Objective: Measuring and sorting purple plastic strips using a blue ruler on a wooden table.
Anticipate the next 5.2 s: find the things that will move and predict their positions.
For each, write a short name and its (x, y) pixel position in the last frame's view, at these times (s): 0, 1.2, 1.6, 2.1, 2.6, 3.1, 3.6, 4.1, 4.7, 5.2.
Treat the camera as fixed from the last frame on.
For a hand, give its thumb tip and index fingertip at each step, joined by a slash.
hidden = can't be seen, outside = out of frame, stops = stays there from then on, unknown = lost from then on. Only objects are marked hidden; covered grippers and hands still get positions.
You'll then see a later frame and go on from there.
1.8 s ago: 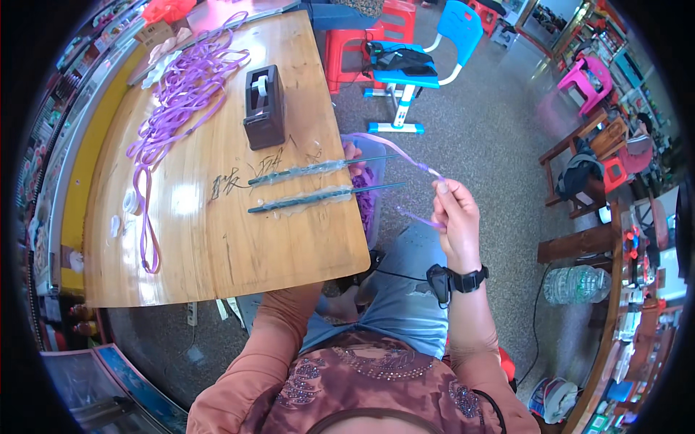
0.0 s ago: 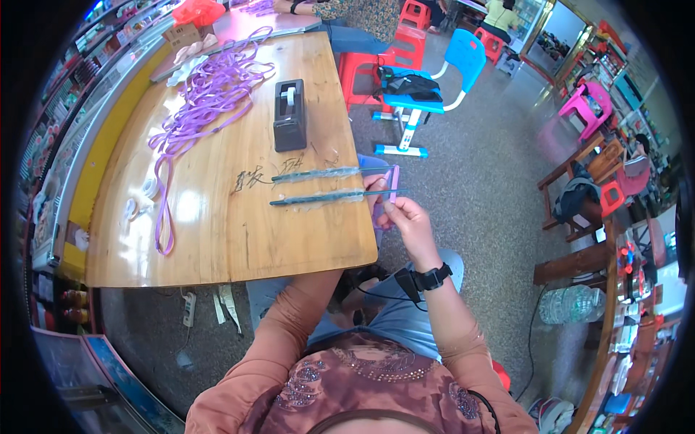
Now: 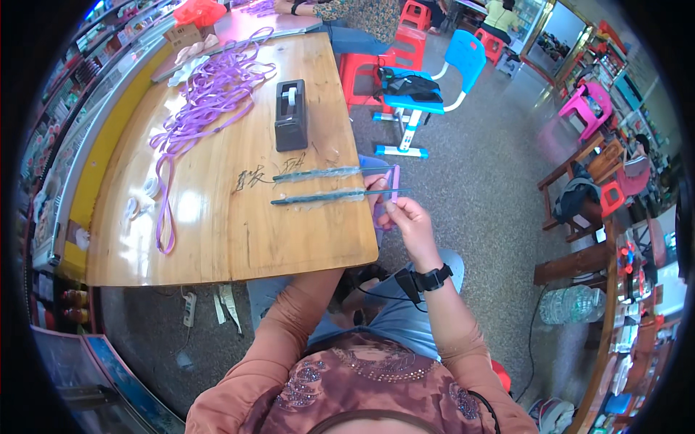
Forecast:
purple strip loop: (394, 187) (387, 217) (389, 233) (392, 233) (391, 230) (409, 229) (403, 228) (410, 230) (399, 228) (404, 230)
left hand: (385, 183)/(385, 180) (379, 255)/(381, 254) (376, 255)/(376, 257) (383, 275)/(381, 277) (387, 272)/(384, 269) (386, 267)/(384, 265) (389, 270)/(388, 270) (385, 268)/(384, 268) (389, 270)/(387, 271) (391, 270)/(391, 271)
right hand: (391, 204)/(384, 205) (386, 267)/(380, 270) (386, 299)/(380, 300) (391, 300)/(384, 295) (391, 298)/(386, 296) (404, 295)/(411, 296) (409, 281)/(402, 278) (405, 290)/(410, 289) (415, 275)/(408, 269) (403, 300)/(399, 296)

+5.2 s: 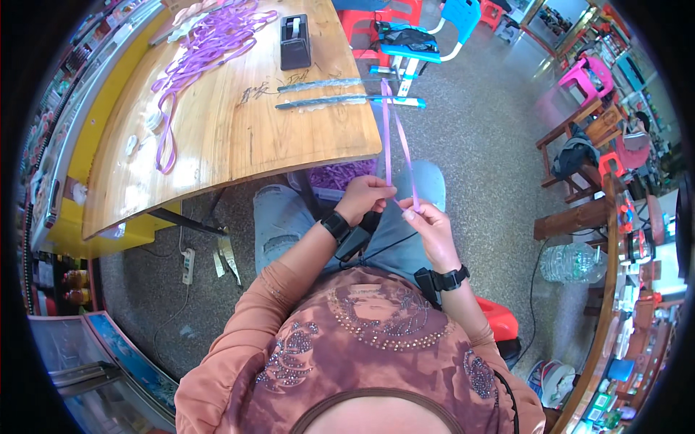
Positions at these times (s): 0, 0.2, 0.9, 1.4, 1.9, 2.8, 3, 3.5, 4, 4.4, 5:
purple strip loop: (405, 146) (404, 145) (388, 148) (386, 151) (385, 151) (386, 149) (387, 149) (388, 147) (387, 159) (384, 152) (385, 151)
left hand: (394, 190)/(393, 192) (397, 201)/(396, 202) (392, 220)/(390, 224) (383, 220)/(382, 224) (382, 220)/(380, 225) (382, 207)/(380, 214) (385, 205)/(383, 212) (388, 221)/(387, 223) (387, 222)/(383, 224) (386, 221)/(382, 223) (382, 219)/(380, 221)
right hand: (408, 214)/(404, 212) (407, 213)/(404, 207) (393, 209)/(392, 206) (387, 210)/(386, 210) (388, 216)/(388, 215) (387, 218)/(385, 219) (392, 213)/(386, 217) (394, 204)/(390, 206) (384, 136)/(381, 139) (387, 106)/(381, 109) (389, 112)/(386, 117)

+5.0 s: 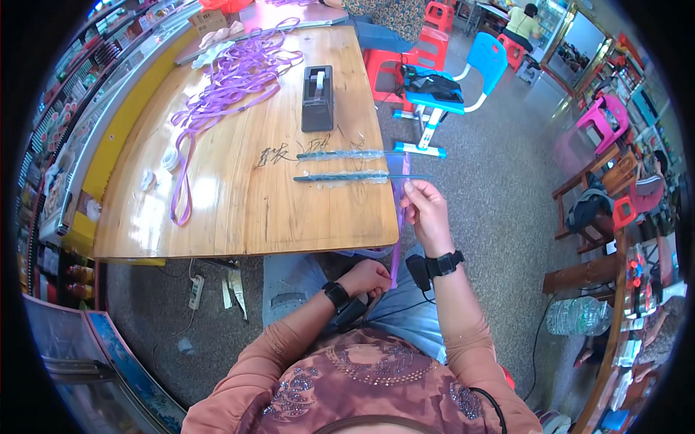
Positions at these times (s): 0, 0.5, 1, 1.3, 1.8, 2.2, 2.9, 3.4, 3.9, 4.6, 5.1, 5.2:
left hand: (392, 285)/(389, 286) (389, 284)/(386, 287) (384, 271)/(380, 270) (388, 279)/(382, 280) (385, 285)/(379, 284) (384, 284)/(379, 283) (382, 283)/(377, 283) (385, 284)/(380, 284) (387, 288)/(383, 288) (394, 262)/(391, 264) (396, 288)/(392, 290) (395, 287)/(391, 289)
right hand: (408, 186)/(405, 190) (405, 184)/(403, 186) (408, 188)/(404, 188) (405, 184)/(400, 186) (407, 177)/(405, 178) (405, 174)/(401, 177) (402, 172)/(398, 174) (403, 171)/(399, 176) (395, 242)/(392, 241) (388, 291)/(385, 289) (402, 221)/(397, 223) (400, 202)/(396, 207)

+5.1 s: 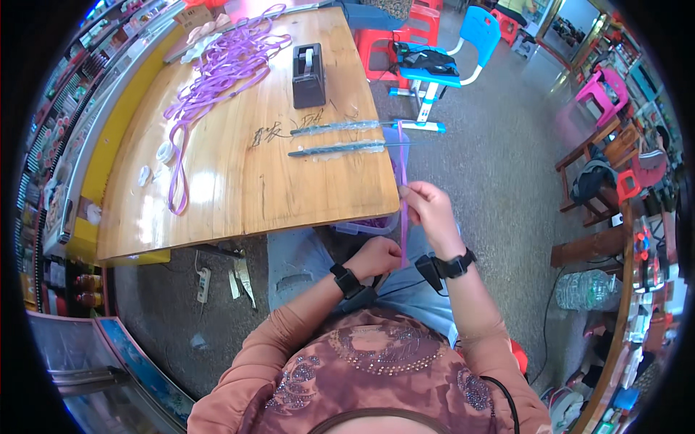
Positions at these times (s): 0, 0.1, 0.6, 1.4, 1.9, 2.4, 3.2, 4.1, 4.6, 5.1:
left hand: (402, 263)/(398, 265) (401, 262)/(397, 264) (402, 250)/(401, 253) (394, 255)/(392, 256) (399, 257)/(396, 262) (398, 259)/(395, 266) (390, 251)/(385, 259) (392, 255)/(387, 262) unknown
right hand: (403, 191)/(399, 194) (400, 172)/(396, 178) (410, 155)/(404, 158) (404, 164)/(399, 165) (400, 154)/(399, 159) (401, 156)/(400, 159) (398, 146)/(398, 146) (398, 165)/(399, 168) (394, 184)/(396, 185) (397, 179)/(395, 178)

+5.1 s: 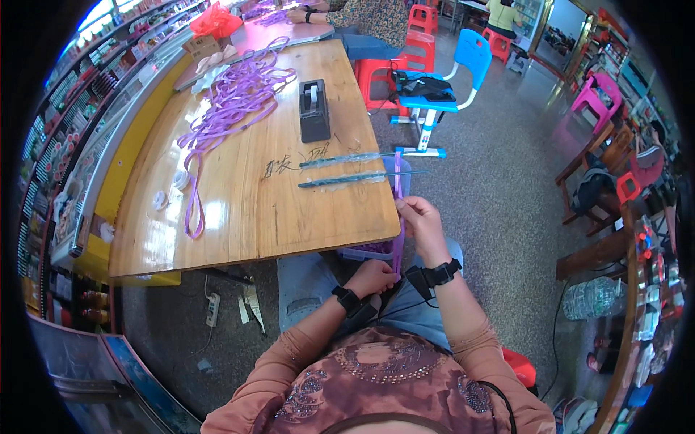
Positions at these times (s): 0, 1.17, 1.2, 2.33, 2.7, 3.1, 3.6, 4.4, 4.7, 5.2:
left hand: (398, 277)/(393, 284) (399, 280)/(396, 286) (399, 280)/(396, 287) (398, 281)/(393, 288) (399, 279)/(392, 287) (400, 280)/(394, 287) (398, 268)/(399, 271) (400, 253)/(408, 247) (399, 216)/(406, 215) (393, 218)/(393, 210)
right hand: (399, 205)/(397, 205) (399, 267)/(400, 267) (398, 268)/(400, 267) (396, 187)/(391, 188) (394, 176)/(390, 177) (400, 170)/(397, 170) (399, 185)/(394, 186) (405, 254)/(400, 256) (405, 255)/(400, 258) (407, 255)/(406, 254)

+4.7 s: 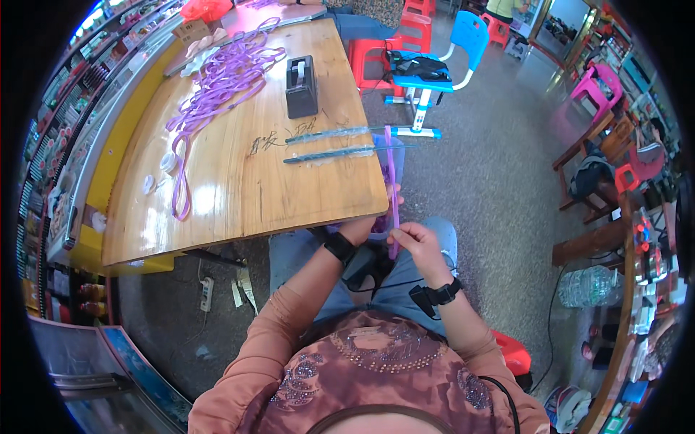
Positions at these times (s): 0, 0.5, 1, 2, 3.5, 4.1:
left hand: (391, 193)/(398, 192) (384, 195)/(384, 187) (396, 202)/(401, 204) (398, 199)/(395, 195) (391, 158)/(392, 158) (392, 153)/(396, 155)
right hand: (396, 233)/(392, 236) (399, 233)/(398, 232) (393, 238)/(387, 240) (387, 166)/(386, 169) (405, 162)/(399, 166) (411, 160)/(410, 168)

